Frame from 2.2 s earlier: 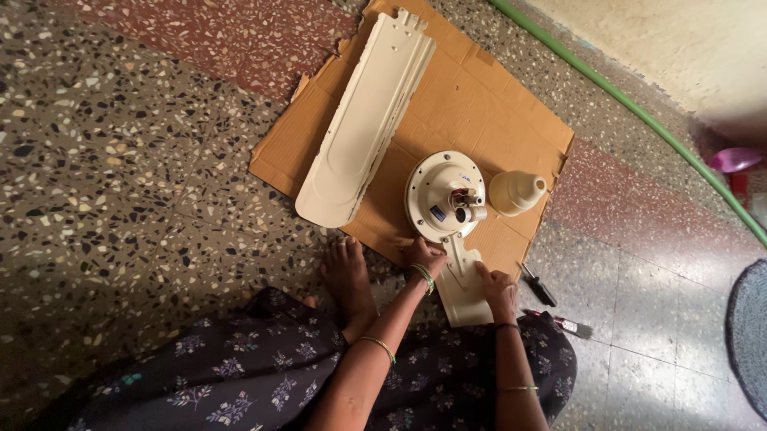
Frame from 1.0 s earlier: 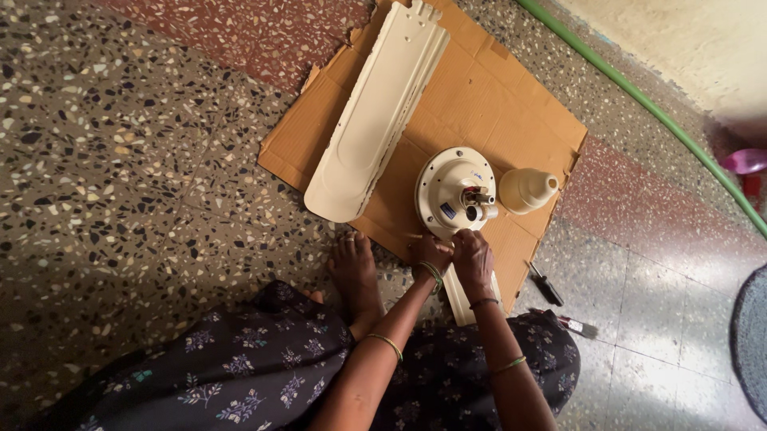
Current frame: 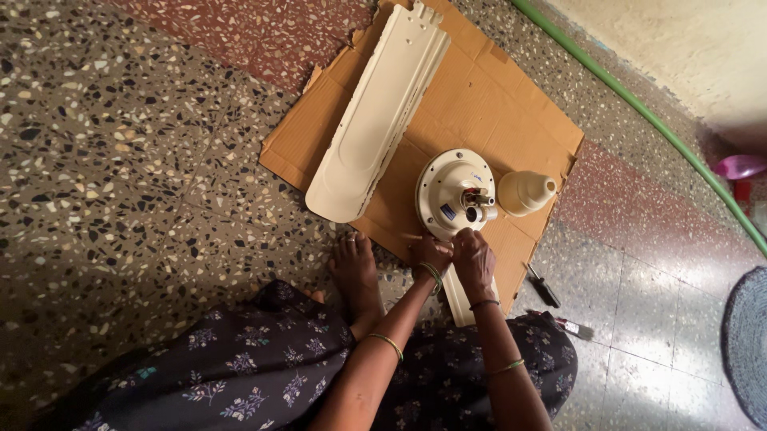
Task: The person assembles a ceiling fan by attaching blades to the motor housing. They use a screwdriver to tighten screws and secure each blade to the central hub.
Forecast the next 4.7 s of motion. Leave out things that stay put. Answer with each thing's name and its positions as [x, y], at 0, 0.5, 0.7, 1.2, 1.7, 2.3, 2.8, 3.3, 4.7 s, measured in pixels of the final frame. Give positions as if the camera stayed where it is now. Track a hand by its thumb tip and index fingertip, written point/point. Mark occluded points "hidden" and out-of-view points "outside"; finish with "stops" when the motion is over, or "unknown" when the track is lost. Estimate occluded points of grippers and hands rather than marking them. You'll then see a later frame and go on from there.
small metal screw: hidden hidden hidden hidden [477, 253] [468, 236] stops
right hand: [455, 235]/[460, 238] [454, 238]/[458, 237] [452, 236]/[458, 238] [455, 234]/[465, 247] [487, 253]/[483, 249] [474, 238]/[473, 233] [473, 235]/[474, 231] [470, 231]/[468, 230] [473, 241]/[472, 235]

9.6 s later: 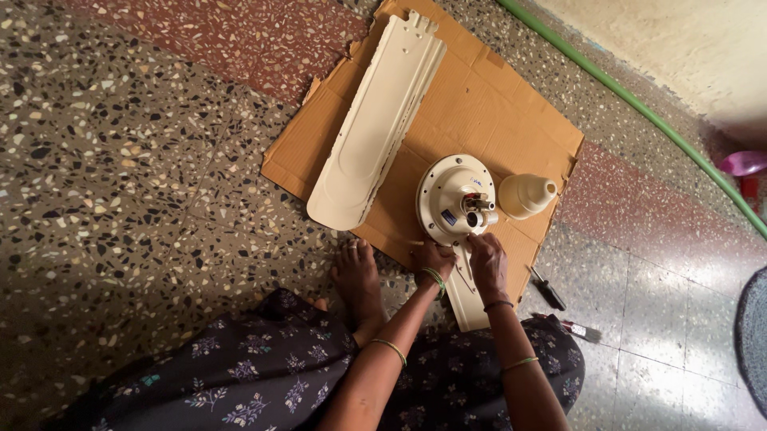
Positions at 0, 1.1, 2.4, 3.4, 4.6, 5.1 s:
right hand: [472, 241]/[470, 237] [471, 239]/[472, 241] [445, 304]/[488, 256] [473, 252]/[474, 243] [465, 246]/[469, 245] [509, 257]/[504, 262]

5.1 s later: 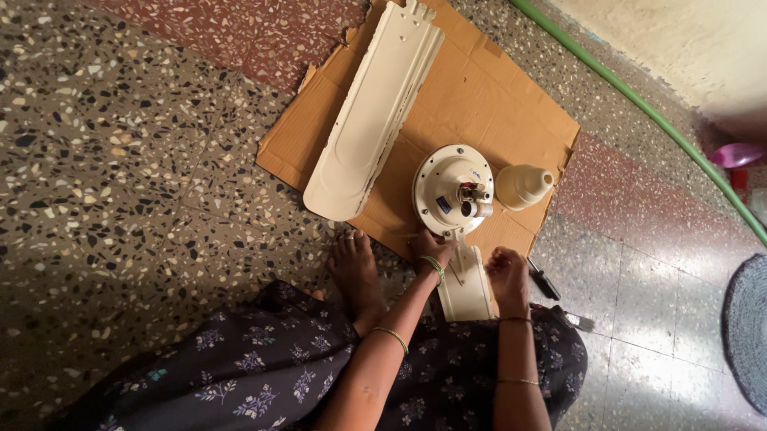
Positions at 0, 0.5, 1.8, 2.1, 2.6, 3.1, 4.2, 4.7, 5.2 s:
small metal screw: hidden hidden hidden hidden hidden [475, 233] hidden [477, 250] [470, 230]
right hand: [504, 248]/[499, 253] [474, 262]/[482, 285] [472, 261]/[485, 282] [475, 262]/[485, 279] [482, 254]/[483, 258] [482, 237]/[482, 230] [492, 266]/[489, 262] [486, 242]/[487, 239] [474, 231]/[475, 228]

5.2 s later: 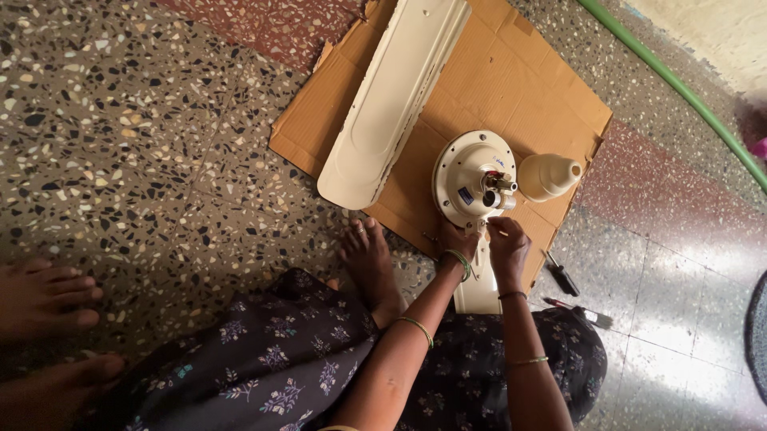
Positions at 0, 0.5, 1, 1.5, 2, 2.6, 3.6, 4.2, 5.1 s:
cream fan blade with bracket: [478, 279] [477, 279] [476, 278] [476, 277] [471, 277] [468, 276] [465, 278] stops
small metal screw: [487, 223] [483, 224] [479, 221] hidden hidden [473, 223] [470, 226] stops
left hand: [481, 233]/[460, 216] [481, 233]/[458, 213] [478, 231]/[456, 211] [480, 231]/[458, 214] [474, 233]/[455, 215] [472, 234]/[452, 212] [467, 237]/[448, 214] stops
right hand: [492, 225]/[493, 222] [487, 224]/[486, 221] [480, 223]/[483, 221] [483, 223]/[482, 221] [481, 226]/[477, 224] [476, 223]/[476, 222] [473, 227]/[475, 221] stops

